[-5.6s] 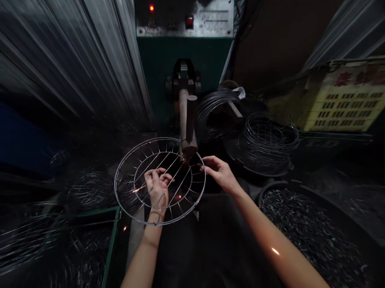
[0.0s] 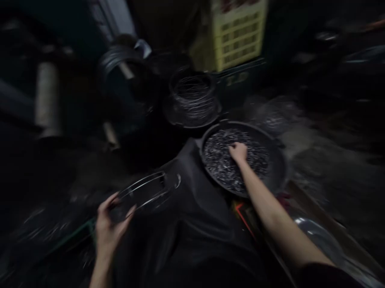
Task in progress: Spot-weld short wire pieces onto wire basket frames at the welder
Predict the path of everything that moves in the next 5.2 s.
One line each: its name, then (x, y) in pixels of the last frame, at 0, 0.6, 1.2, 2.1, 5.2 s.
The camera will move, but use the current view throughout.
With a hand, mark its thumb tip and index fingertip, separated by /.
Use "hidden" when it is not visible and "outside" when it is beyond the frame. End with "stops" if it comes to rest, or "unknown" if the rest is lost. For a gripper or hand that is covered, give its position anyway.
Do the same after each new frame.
wire basket frame with few spokes: (144, 194) (154, 189) (151, 193) (125, 179) (130, 176)
short wire piece: hidden (193, 182) (142, 195) (116, 177) hidden
left hand: (135, 208)/(119, 195) (141, 203)/(140, 184) (137, 207)/(131, 187) (119, 190)/(107, 178) (119, 188)/(108, 175)
right hand: (230, 146)/(230, 147) (196, 179)/(197, 178) (147, 201)/(143, 194) (125, 184)/(119, 185) (218, 139)/(225, 149)

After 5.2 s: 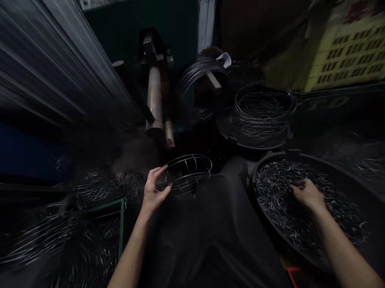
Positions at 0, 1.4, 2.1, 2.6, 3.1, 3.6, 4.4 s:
wire basket frame with few spokes: (183, 175) (177, 170) (174, 164) (171, 159) (181, 163) (189, 166) (187, 183)
short wire piece: hidden (175, 163) (171, 159) (169, 155) hidden hidden hidden
left hand: (170, 183)/(167, 167) (167, 179)/(164, 163) (165, 174)/(161, 158) (163, 167)/(160, 154) unknown
right hand: (289, 170)/(296, 186) (183, 173)/(176, 172) (179, 168)/(173, 168) (177, 163)/(171, 163) (235, 171)/(230, 166) (294, 162)/(297, 173) (244, 197)/(244, 197)

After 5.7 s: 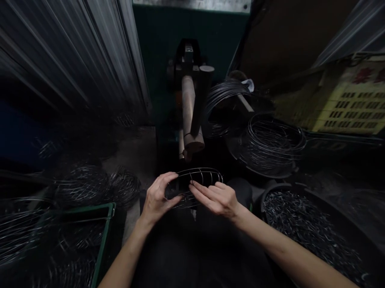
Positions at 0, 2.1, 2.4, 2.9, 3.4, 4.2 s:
wire basket frame with few spokes: (192, 187) (201, 185) (194, 185) (195, 183) (197, 190) (194, 185)
short wire piece: hidden hidden hidden (256, 229) (204, 187) (191, 176)
left hand: (180, 192)/(178, 176) (184, 192)/(172, 172) (179, 192)/(167, 172) (180, 191)/(181, 174) (183, 194)/(189, 176) (179, 191)/(180, 173)

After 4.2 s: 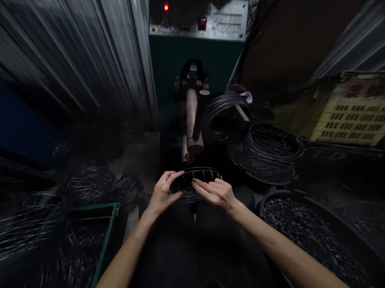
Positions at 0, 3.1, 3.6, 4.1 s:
wire basket frame with few spokes: (195, 184) (191, 198) (193, 199) (194, 191)
short wire piece: hidden (256, 219) (193, 193) (194, 184)
left hand: (181, 189)/(183, 172) (178, 199)/(176, 184) (184, 200)/(186, 185) (183, 195)/(182, 181)
right hand: (200, 187)/(190, 187) (265, 227)/(260, 214) (201, 202)/(194, 197) (201, 194)/(194, 194)

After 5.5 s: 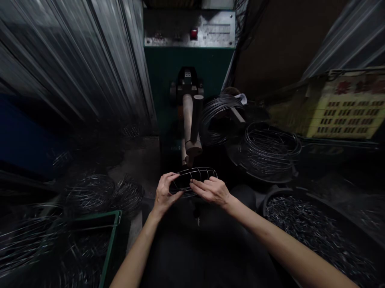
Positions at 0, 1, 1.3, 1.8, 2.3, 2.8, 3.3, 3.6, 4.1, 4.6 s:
wire basket frame with few spokes: (192, 182) (192, 176) (191, 175) (190, 178) (196, 188) (194, 190) (195, 188) (198, 191) (196, 197) (196, 194)
short wire piece: hidden hidden hidden hidden hidden hidden hidden (272, 215) (198, 194) (195, 186)
left hand: (182, 189)/(179, 176) (181, 183)/(179, 171) (180, 182)/(178, 169) (176, 187)/(170, 171) (181, 196)/(174, 179) (180, 198)/(175, 181) (179, 199)/(173, 180) (183, 198)/(181, 181) (185, 202)/(191, 185) (183, 200)/(187, 182)
right hand: (196, 186)/(190, 186) (196, 181)/(189, 180) (195, 180)/(188, 179) (284, 224)/(283, 221) (289, 252)/(283, 250) (277, 244)/(275, 246) (303, 248)/(302, 245) (276, 226)/(270, 214) (207, 201)/(198, 197) (202, 196)/(196, 196)

